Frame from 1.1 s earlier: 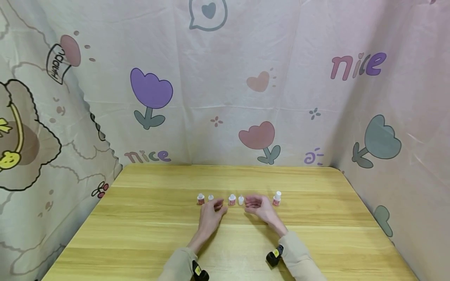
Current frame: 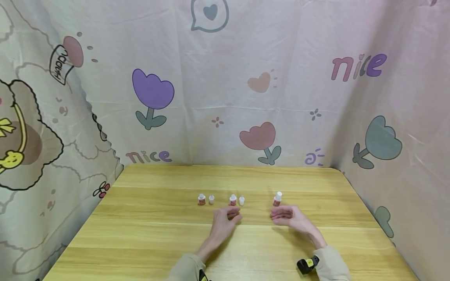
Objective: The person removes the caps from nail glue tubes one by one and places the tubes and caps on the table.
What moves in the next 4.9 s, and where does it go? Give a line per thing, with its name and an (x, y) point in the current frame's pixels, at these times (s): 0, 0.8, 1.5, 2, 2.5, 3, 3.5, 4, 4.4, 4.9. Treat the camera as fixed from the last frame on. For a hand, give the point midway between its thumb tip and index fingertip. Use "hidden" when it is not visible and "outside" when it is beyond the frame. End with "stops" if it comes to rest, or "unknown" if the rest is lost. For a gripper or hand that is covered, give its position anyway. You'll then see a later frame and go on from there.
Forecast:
small nail glue bottle with pink label: (277, 201) (277, 201) (277, 201) (278, 201) (274, 207) (263, 213) (252, 214) (243, 213) stops
white nail glue cap with brush: (279, 194) (279, 194) (279, 194) (280, 195) (276, 202) (265, 207) (253, 208) (244, 208) stops
left hand: (237, 215) (261, 208) (276, 201) (277, 202) (273, 210) (263, 217) (252, 219) (243, 218) stops
right hand: (270, 219) (287, 216) (289, 215) (289, 215) (285, 214) (271, 215) (253, 212) (239, 212) (236, 212) (235, 213)

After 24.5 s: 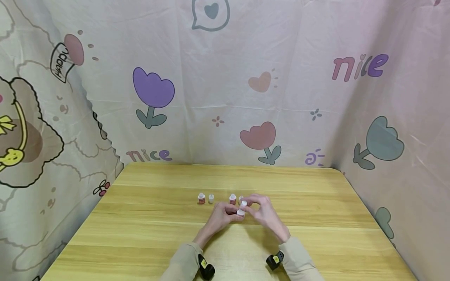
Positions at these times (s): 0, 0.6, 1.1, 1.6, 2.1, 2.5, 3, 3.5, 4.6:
small nail glue bottle with pink label: (240, 214) (240, 214) (240, 214) (240, 214) (240, 214) (240, 214) (240, 214) (241, 214) (262, 204)
white nail glue cap with brush: (243, 204) (245, 202) (250, 200) (258, 199) (264, 203) (266, 204) (268, 203) (268, 203) (272, 202)
left hand: (240, 218) (240, 217) (239, 219) (239, 218) (239, 218) (239, 218) (239, 218) (240, 219) (261, 207)
right hand: (236, 208) (239, 205) (244, 202) (254, 200) (262, 205) (263, 204) (264, 205) (264, 206) (269, 205)

